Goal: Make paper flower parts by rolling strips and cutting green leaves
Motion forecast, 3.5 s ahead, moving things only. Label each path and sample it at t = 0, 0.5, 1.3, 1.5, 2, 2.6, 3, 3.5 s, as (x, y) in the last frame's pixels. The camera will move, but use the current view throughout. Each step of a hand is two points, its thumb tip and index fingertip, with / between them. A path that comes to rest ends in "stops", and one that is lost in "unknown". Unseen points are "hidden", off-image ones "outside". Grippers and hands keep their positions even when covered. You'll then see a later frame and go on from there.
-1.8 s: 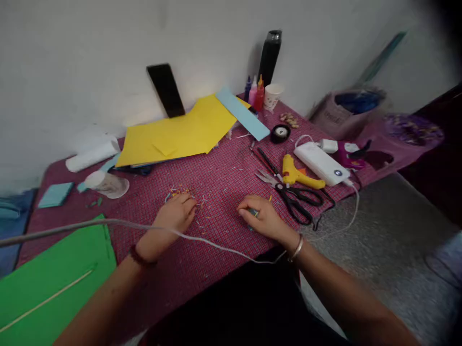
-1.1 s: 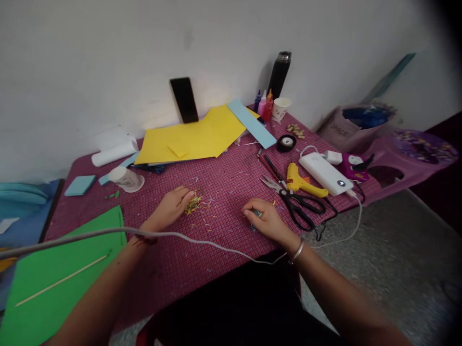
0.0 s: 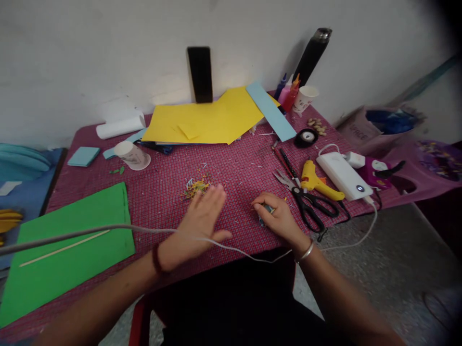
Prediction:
left hand: (230, 234)/(227, 195) (220, 228)/(224, 197) (215, 221)/(214, 226) (213, 218)/(213, 226) (209, 206)/(208, 213) (196, 191)/(198, 193) (207, 208)/(203, 213) (197, 207)/(196, 210)
right hand: (256, 205)/(254, 209) (255, 205)/(254, 210) (227, 261)/(224, 263) stops

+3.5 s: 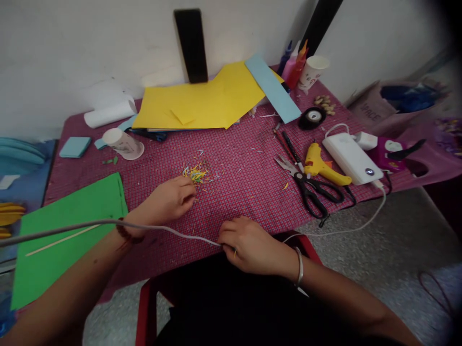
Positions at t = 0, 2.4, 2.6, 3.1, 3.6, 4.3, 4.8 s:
left hand: (193, 196)/(193, 199) (200, 187)/(200, 190) (200, 193)/(199, 198) (190, 177)/(189, 181) (192, 197)/(194, 190) (193, 234)/(191, 239) (180, 222)/(180, 228)

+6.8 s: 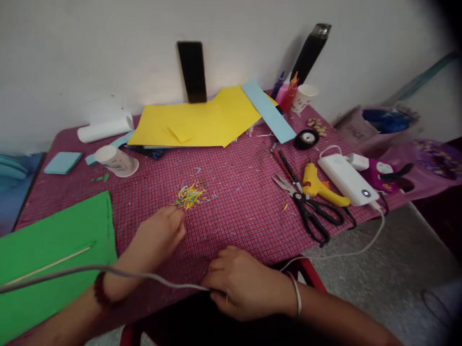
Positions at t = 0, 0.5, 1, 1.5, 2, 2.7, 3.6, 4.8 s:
crumpled wad of light blue paper scraps: hidden hidden (282, 273) (283, 258) (281, 258) (280, 259) (280, 260) (268, 214)
left hand: (178, 222)/(179, 229) (211, 217)/(213, 218) (229, 231)/(227, 237) (247, 219)/(245, 225) (236, 208)/(234, 213) (290, 207)/(285, 207) (294, 209)/(294, 211) (250, 165)/(250, 170)
right hand: (213, 296)/(213, 294) (212, 297)/(216, 293) (260, 271)/(261, 274) (269, 253)/(267, 260) (267, 253)/(265, 258) (268, 256)/(264, 259) (268, 256)/(264, 259) (255, 210)/(254, 216)

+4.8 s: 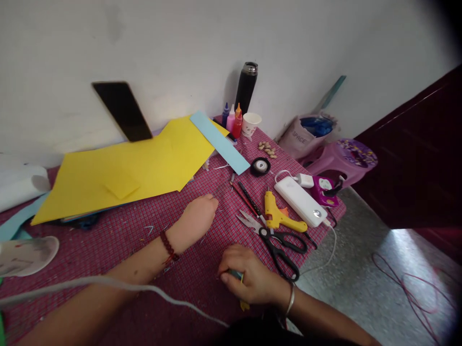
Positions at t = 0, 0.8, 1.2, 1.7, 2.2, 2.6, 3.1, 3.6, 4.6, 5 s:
crumpled wad of light blue paper scraps: (236, 276) (235, 275) (236, 275) (235, 274) (235, 275) (236, 274) (238, 277) (238, 280) (207, 264) hidden
left hand: (212, 207)/(213, 213) (217, 210)/(220, 215) (219, 203)/(221, 208) (229, 187)/(232, 191) (231, 187)/(232, 190) (230, 186)/(232, 188) (159, 222)/(157, 225) (142, 234)/(148, 233) (133, 257)/(136, 258) (145, 235)/(151, 235)
right hand: (222, 277)/(222, 282) (222, 276)/(222, 282) (222, 277)/(223, 282) (222, 277)/(223, 283) (222, 277)/(223, 282) (222, 277)/(223, 282) (223, 276)/(223, 281) (223, 275)/(225, 281) (190, 259)/(191, 265) (165, 212)/(166, 213)

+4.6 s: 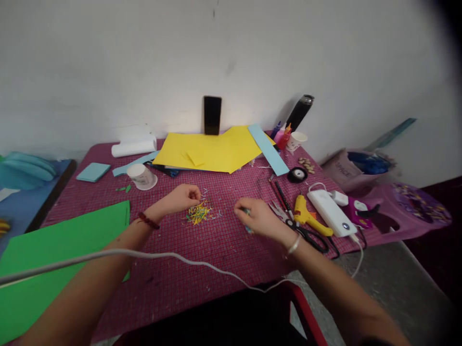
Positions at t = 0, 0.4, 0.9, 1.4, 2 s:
crumpled wad of light blue paper scraps: (247, 217) hidden hidden hidden (232, 187)
left hand: (198, 199)/(198, 201) (204, 191)/(206, 194) (195, 189)/(196, 192) (184, 205)/(190, 206) (169, 203)/(174, 205)
right hand: (236, 209)/(235, 214) (220, 181)/(218, 183) (221, 180)/(220, 183) (222, 180)/(220, 182) (225, 179)/(222, 183)

